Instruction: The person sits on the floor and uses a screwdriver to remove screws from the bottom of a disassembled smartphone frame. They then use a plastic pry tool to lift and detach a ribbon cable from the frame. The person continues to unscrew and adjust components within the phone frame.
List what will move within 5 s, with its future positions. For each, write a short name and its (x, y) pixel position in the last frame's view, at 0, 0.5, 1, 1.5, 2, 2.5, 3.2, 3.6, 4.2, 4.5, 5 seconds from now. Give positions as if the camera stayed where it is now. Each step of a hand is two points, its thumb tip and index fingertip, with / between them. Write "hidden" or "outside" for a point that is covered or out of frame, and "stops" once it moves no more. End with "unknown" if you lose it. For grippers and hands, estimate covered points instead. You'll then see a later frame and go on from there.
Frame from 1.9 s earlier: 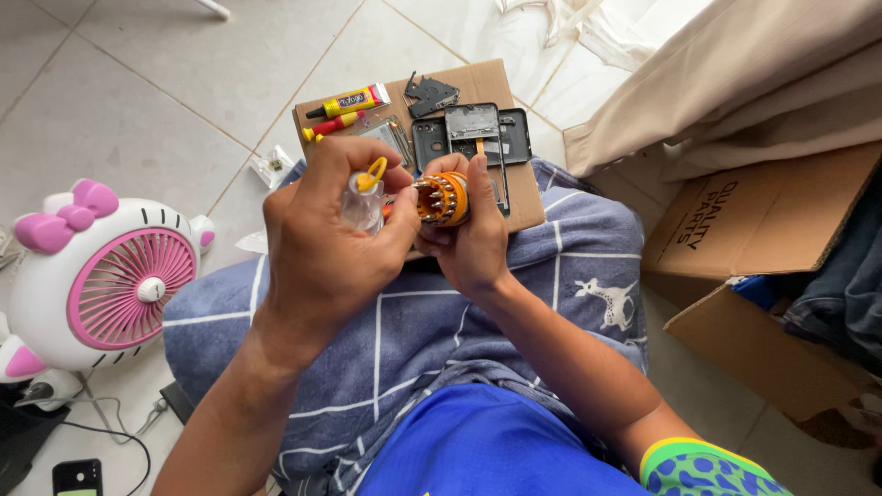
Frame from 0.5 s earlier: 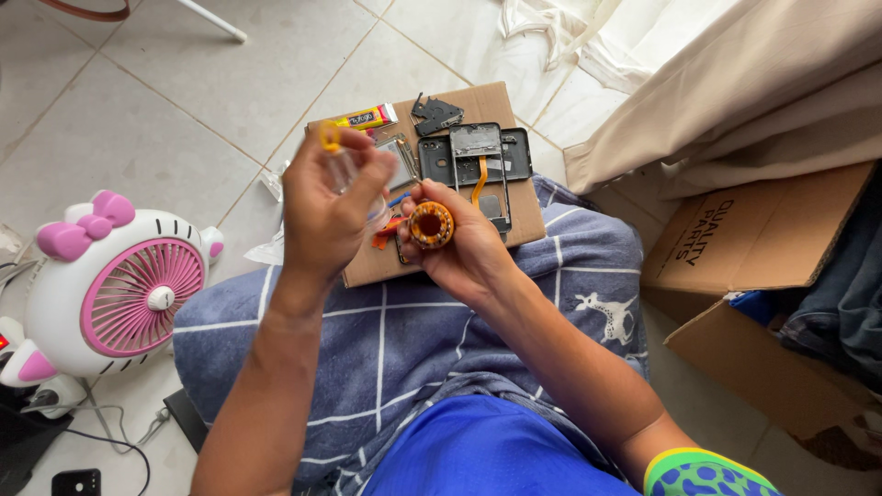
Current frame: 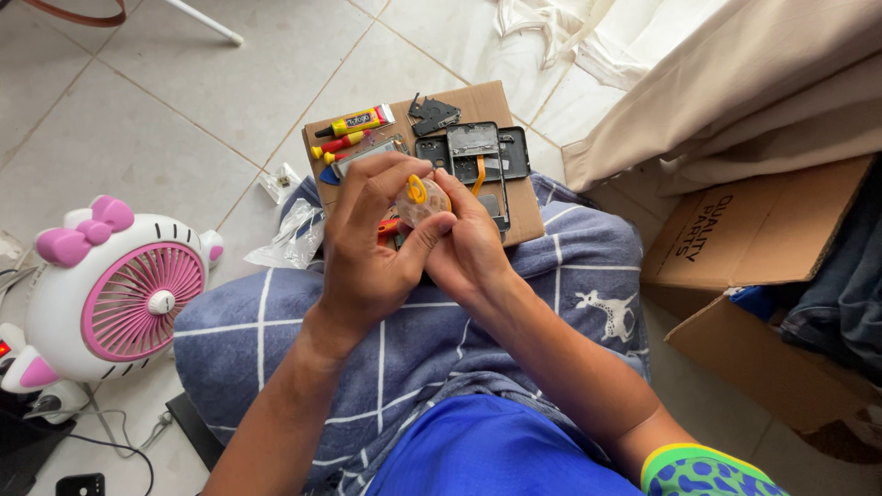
orange screwdriver bit holder: (429, 214) (445, 206) (448, 195) (485, 119) (478, 100) stops
clear plastic cap with yellow loop: (420, 198) (423, 192) (401, 186) (442, 85) (482, 81) stops
red and orange screwdriver: (390, 226) (390, 226) (390, 226) (390, 226) (390, 226) (390, 226) (390, 226) (411, 212) (411, 225) (397, 231) (404, 235)
flat metal screwdriver bit: hidden hidden hidden (531, 150) hidden hidden hidden (479, 215) (464, 202) (456, 196) (442, 214)
left hand: (453, 217)/(422, 165) (432, 232)/(417, 137) (459, 238)/(406, 141) (486, 100)/(452, 56) (493, 111)/(481, 54) (475, 192)/(477, 161) (440, 236)/(441, 200) (419, 225)/(410, 211) (417, 233)/(412, 225) (404, 234)/(403, 217) (414, 239)/(415, 221)
right hand: (439, 156)/(403, 153) (460, 155)/(437, 161) (482, 151)/(468, 157) (539, 148)/(527, 144) (530, 166)/(518, 166) (499, 182)/(486, 181) (461, 229)/(449, 221) (505, 200)/(497, 193) (451, 209)/(443, 196) (468, 191)/(460, 181) (462, 210)/(452, 203)

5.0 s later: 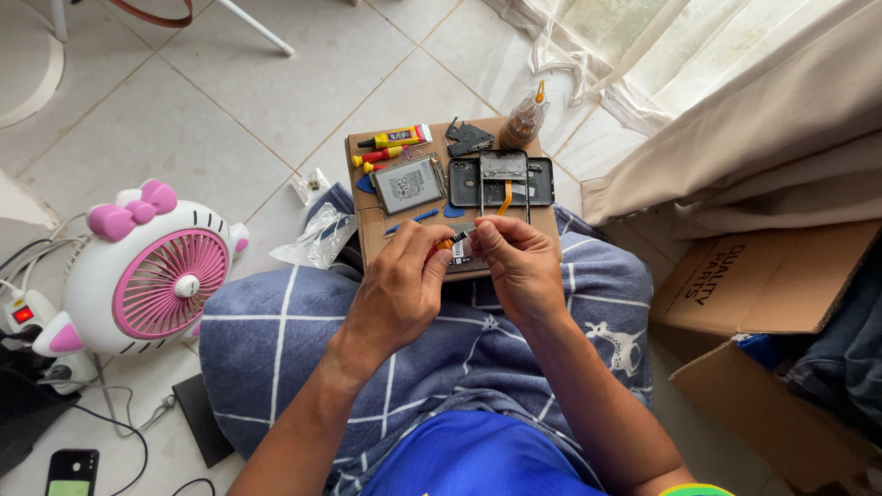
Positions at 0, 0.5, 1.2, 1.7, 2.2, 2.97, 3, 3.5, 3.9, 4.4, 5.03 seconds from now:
red and orange screwdriver: (440, 245) (432, 265) (371, 229) (387, 238) (423, 247) (410, 249) (410, 249) (367, 221) (368, 235) hidden hidden
smartphone frame with orange ribbon cable: (504, 198) (504, 198) (504, 198) (500, 200) (493, 209) (467, 240) (467, 239) (473, 244) (470, 267) (461, 286) (463, 284)
flat metal screwdriver bit: (471, 230) (451, 246) hidden hidden (445, 225) (412, 217) (412, 218) (371, 179) (441, 203) (464, 216) (471, 215)
left hand: (448, 250)/(451, 234) (444, 267)/(445, 243) (392, 217)/(383, 212) (411, 226)/(401, 222) (453, 232)/(446, 231) (444, 227)/(452, 251) (445, 228)/(453, 250) (365, 220)/(368, 201) (389, 220)/(382, 216) (447, 261)/(450, 219) (450, 253)/(454, 225)
right hand: (490, 228)/(482, 221) (461, 252)/(455, 241) (521, 217)/(525, 212) (467, 225)/(527, 166) (471, 236)/(529, 167) (524, 188)/(452, 179) (524, 187)/(452, 176) (521, 176)/(460, 144) (501, 204)/(443, 176) (487, 227)/(430, 198) (489, 226)/(431, 201)

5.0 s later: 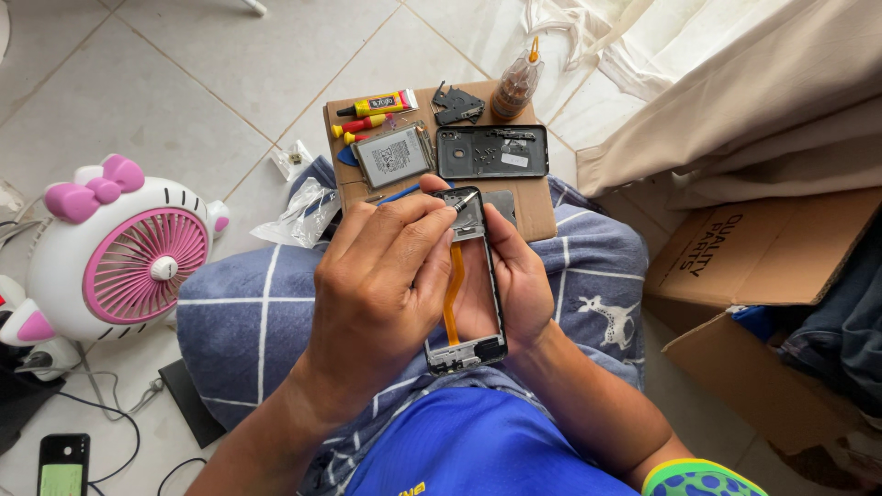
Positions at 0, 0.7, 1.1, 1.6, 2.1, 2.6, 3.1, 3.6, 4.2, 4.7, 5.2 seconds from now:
flat metal screwdriver bit: (469, 198) (470, 200) (470, 204) (478, 216) (479, 220) (476, 224) (474, 224) (474, 217) stops
left hand: (446, 240)/(450, 210) (446, 240)/(450, 212) (446, 253)/(457, 224) (462, 268)/(463, 246) (463, 283)/(468, 251) (462, 288)/(465, 251) (464, 283)/(463, 251) (463, 269)/(459, 242) (462, 269)/(461, 239) (466, 272)/(465, 242) (468, 285)/(468, 249)

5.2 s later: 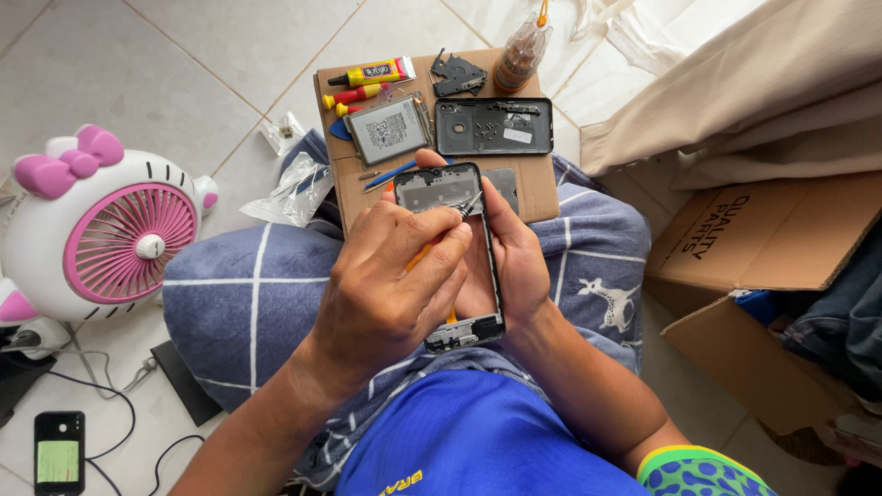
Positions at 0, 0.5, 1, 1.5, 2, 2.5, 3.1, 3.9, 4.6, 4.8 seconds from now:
red and orange screwdriver: (420, 255) (423, 258) (423, 259) (425, 262) (427, 270) (467, 243) (362, 261) (423, 327) (432, 296) (435, 295)
smartphone frame with orange ribbon cable: (451, 258) (449, 256) (449, 254) (452, 247) (453, 241) (465, 226) (496, 183) (520, 168) (513, 171) (510, 174)
flat metal screwdriver bit: (477, 197) (475, 197) (475, 202) (479, 217) (484, 230) (493, 229) (461, 244) (491, 278) (506, 278) (511, 280)
left hand: (466, 269)/(466, 231) (463, 273)/(466, 230) (465, 271)/(467, 235) (466, 277)/(470, 243) (468, 285)/(468, 261) (462, 285)/(465, 258) (412, 268)/(379, 242) (482, 314)/(439, 290) (487, 298)/(454, 273) (490, 300)/(455, 275)
right hand: (484, 179)/(422, 156) (482, 179)/(421, 151) (482, 176)/(423, 149) (483, 173)/(423, 147) (486, 166)/(427, 138) (503, 154)/(447, 125) (558, 132)/(488, 106) (596, 134)/(523, 108) (585, 137)/(511, 113) (581, 137)/(507, 113)

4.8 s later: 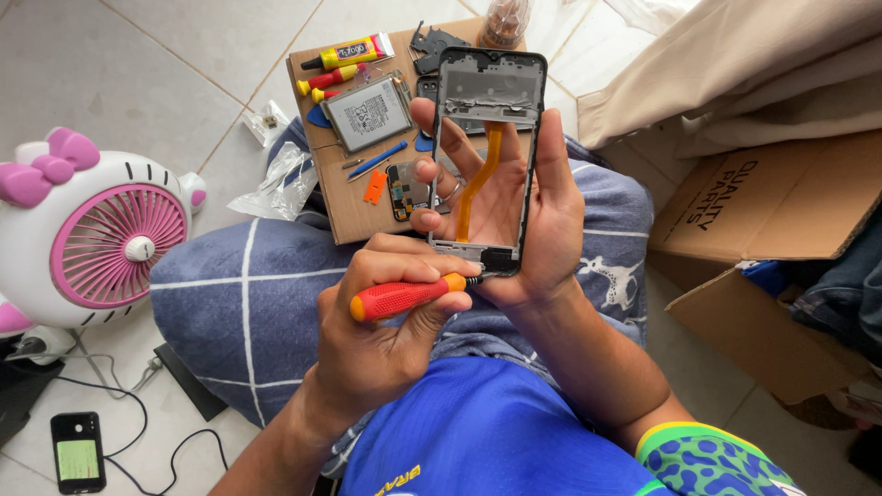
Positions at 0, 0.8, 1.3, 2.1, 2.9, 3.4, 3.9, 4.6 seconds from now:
red and orange screwdriver: (409, 296) (427, 301) (428, 306) (413, 300) (428, 308) (432, 302) (489, 312) (477, 313)
smartphone frame with orange ribbon cable: (487, 161) (486, 162) (485, 163) (487, 163) (484, 164) (481, 163) (477, 166) (454, 170)
flat metal screwdriver bit: (489, 276) (505, 273) (507, 273) (491, 279) (503, 274) hidden hidden hidden
left hand: (469, 297)/(429, 274) (486, 300)/(442, 279) (488, 302)/(439, 283) (469, 302)/(431, 277) (483, 305)/(442, 283) (437, 302)/(442, 270) (482, 289)/(458, 288) (485, 284)/(457, 280)
right hand: (560, 115)/(477, 95) (556, 118)/(477, 94) (555, 118)/(476, 97) (560, 118)/(479, 96) (552, 121)/(478, 99) (555, 119)/(473, 97) (550, 140)/(465, 107) (530, 130)/(427, 109)

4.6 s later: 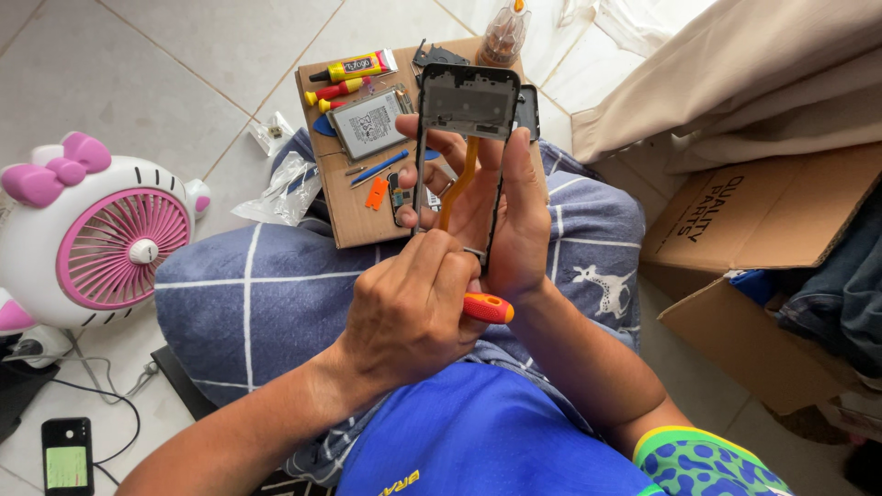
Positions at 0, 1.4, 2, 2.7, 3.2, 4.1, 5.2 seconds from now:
red and orange screwdriver: (481, 306) (402, 332) (409, 329) (409, 320) (415, 318) (424, 327) (488, 291)
smartphone frame with orange ribbon cable: (462, 168) (496, 124) (493, 126) (490, 128) (490, 126) (480, 131) (472, 135)
left hand: (488, 279)/(462, 274) (470, 301)/(439, 279) (472, 298)/(447, 277) (474, 298)/(449, 277) (477, 295)/(450, 275) (481, 289)/(463, 276) (478, 275)/(459, 259)
right hand: (534, 131)/(437, 111) (578, 93)/(484, 44) (577, 97)/(488, 48) (568, 100)/(483, 49) (568, 105)/(484, 49) (551, 103)/(474, 65) (536, 131)/(465, 82)

